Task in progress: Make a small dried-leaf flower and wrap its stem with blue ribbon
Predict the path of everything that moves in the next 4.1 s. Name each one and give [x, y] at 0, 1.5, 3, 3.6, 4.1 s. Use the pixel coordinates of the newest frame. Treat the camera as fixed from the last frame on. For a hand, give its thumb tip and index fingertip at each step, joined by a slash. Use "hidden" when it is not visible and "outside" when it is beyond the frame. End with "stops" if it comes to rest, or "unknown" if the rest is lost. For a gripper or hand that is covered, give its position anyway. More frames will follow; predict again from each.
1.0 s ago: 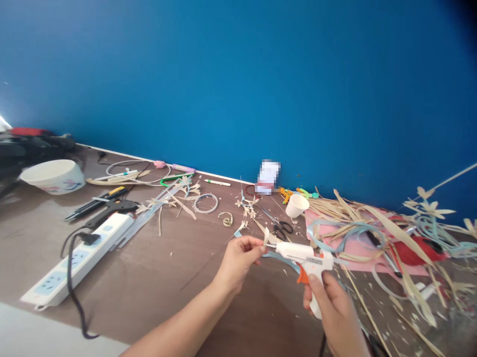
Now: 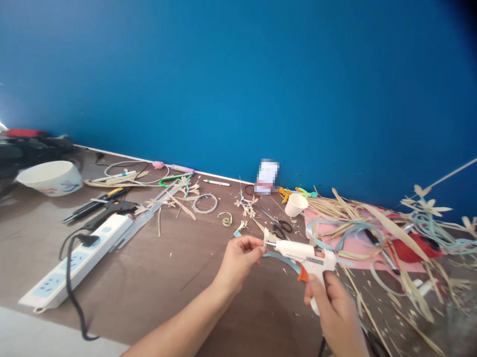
white hot glue gun: [312, 261] [348, 247] [312, 251] stops
dried leaf petal on a thin stem: [267, 236] [263, 235] [285, 261] stops
left hand: [268, 248]/[265, 248] [267, 246]/[262, 242] [281, 271]/[278, 263] [283, 280]/[275, 267] [284, 272]/[281, 267]
right hand: [311, 275]/[309, 290] [346, 257]/[339, 257] [285, 261]/[289, 255] stops

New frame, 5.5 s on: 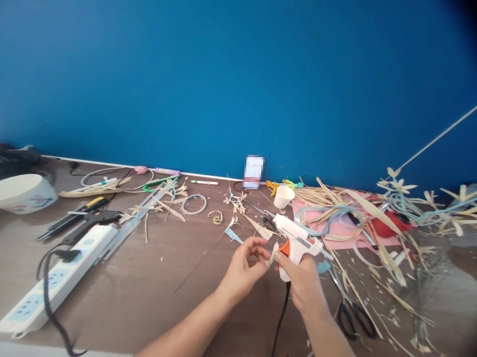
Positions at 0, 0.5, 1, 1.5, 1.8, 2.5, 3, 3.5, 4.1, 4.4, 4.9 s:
white hot glue gun: [297, 240] [296, 240] [326, 253] [294, 245] [290, 243] [270, 235] [273, 232] [278, 234] [275, 234] [275, 235] [279, 233]
dried leaf petal on a thin stem: [274, 252] [274, 253] [259, 244] [284, 282] [282, 275] [280, 262] [285, 269] [281, 261] [275, 255] [273, 258] [276, 253]
left hand: [270, 264]/[267, 244] [271, 264]/[270, 268] [264, 253]/[261, 259] [288, 292]/[284, 294] [285, 283]/[280, 286] [281, 275]/[276, 273] [285, 278]/[283, 277] [278, 271]/[276, 269] [268, 260]/[271, 260] [264, 262]/[268, 264] [268, 257]/[273, 260]
right hand: [275, 249]/[277, 246] [274, 251]/[276, 250] [312, 258]/[314, 256] [287, 255]/[285, 254] [284, 251]/[281, 254] [276, 251]/[269, 247] [280, 250]/[275, 245] [287, 246]/[288, 237] [282, 248]/[280, 241] [282, 250]/[281, 243] [287, 245]/[286, 237]

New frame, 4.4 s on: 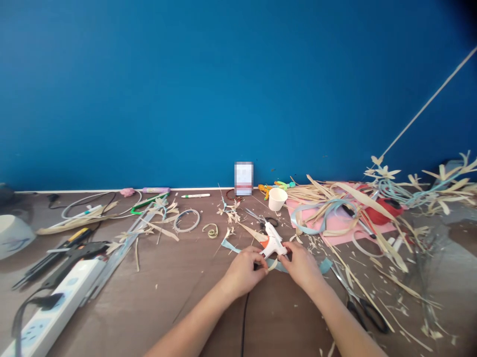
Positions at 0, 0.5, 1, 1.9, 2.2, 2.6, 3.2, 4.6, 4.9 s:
white hot glue gun: [273, 241] [276, 238] [283, 216] [276, 219] [279, 219] [278, 221] [279, 221] [280, 187] [281, 188]
dried leaf petal on a thin stem: [273, 266] [276, 260] [270, 219] hidden hidden hidden hidden [265, 192] [268, 194]
left hand: [265, 272]/[269, 272] [268, 266]/[273, 269] [270, 227]/[269, 228] [267, 230]/[267, 231] [268, 230]/[268, 231] [269, 232]/[268, 233] [270, 233]/[270, 235] [267, 199]/[263, 200] [271, 201]/[266, 202]
right hand: [282, 255]/[280, 247] [286, 250]/[284, 241] [286, 230]/[289, 225] [277, 233]/[283, 229] [279, 233]/[284, 229] [276, 236]/[283, 232] [278, 235]/[284, 232] [277, 197]/[281, 193] [276, 197]/[281, 191]

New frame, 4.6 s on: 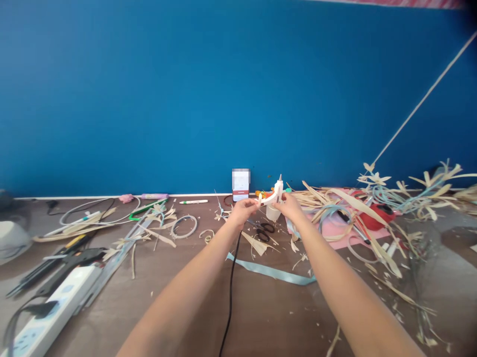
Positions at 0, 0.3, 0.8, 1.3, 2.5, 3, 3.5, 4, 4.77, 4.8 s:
dried leaf petal on a thin stem: [260, 198] [264, 200] [265, 201] [253, 246] [271, 262] [267, 261] [268, 266] [275, 271] stops
small dried leaf petal: [294, 246] [294, 246] [294, 246] [294, 247] [281, 277] [278, 268] [271, 268] [280, 271] [279, 284] [279, 285]
left hand: [262, 205]/[259, 206] [266, 207]/[262, 208] [267, 207]/[263, 208] [259, 255]/[258, 261] [276, 271]/[275, 274] [273, 272]/[273, 273] [276, 278]/[276, 278] [274, 281]/[278, 282] [275, 281]/[273, 285] [276, 281]/[273, 286]
right hand: [273, 203]/[277, 199] [272, 203]/[277, 197] [277, 203]/[279, 197] [301, 249]/[299, 249] [285, 278]/[283, 278] [288, 276]/[285, 271] [278, 281]/[276, 279] [281, 284]/[280, 281] [284, 277]/[281, 276] [284, 276]/[282, 274]

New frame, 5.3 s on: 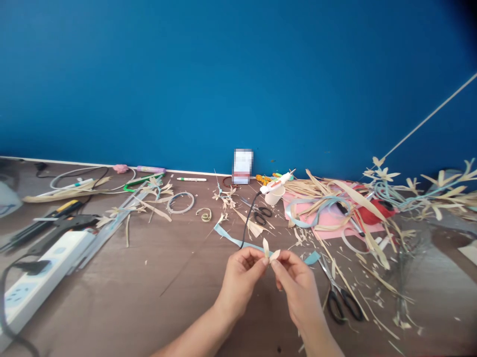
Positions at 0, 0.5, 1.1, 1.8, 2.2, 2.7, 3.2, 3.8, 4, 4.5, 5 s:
dried leaf petal on a thin stem: [266, 247] [267, 248] [265, 249] [263, 251] [263, 250] [261, 249] [259, 249] [261, 249] [260, 249] [257, 248] [253, 244]
small dried leaf petal: [275, 255] [273, 251] [270, 252] [268, 251] [267, 252] [262, 254] [261, 253] [269, 250] [276, 249] [268, 250] [264, 254]
right hand: [272, 259]/[272, 262] [272, 256]/[271, 263] [271, 261]/[270, 266] [272, 259]/[269, 264] [271, 261]/[268, 264] [269, 265]/[265, 269] [269, 265]/[265, 267] [273, 258]/[272, 263] [276, 258]/[275, 263] [275, 263]/[273, 265] [273, 268]/[269, 273]

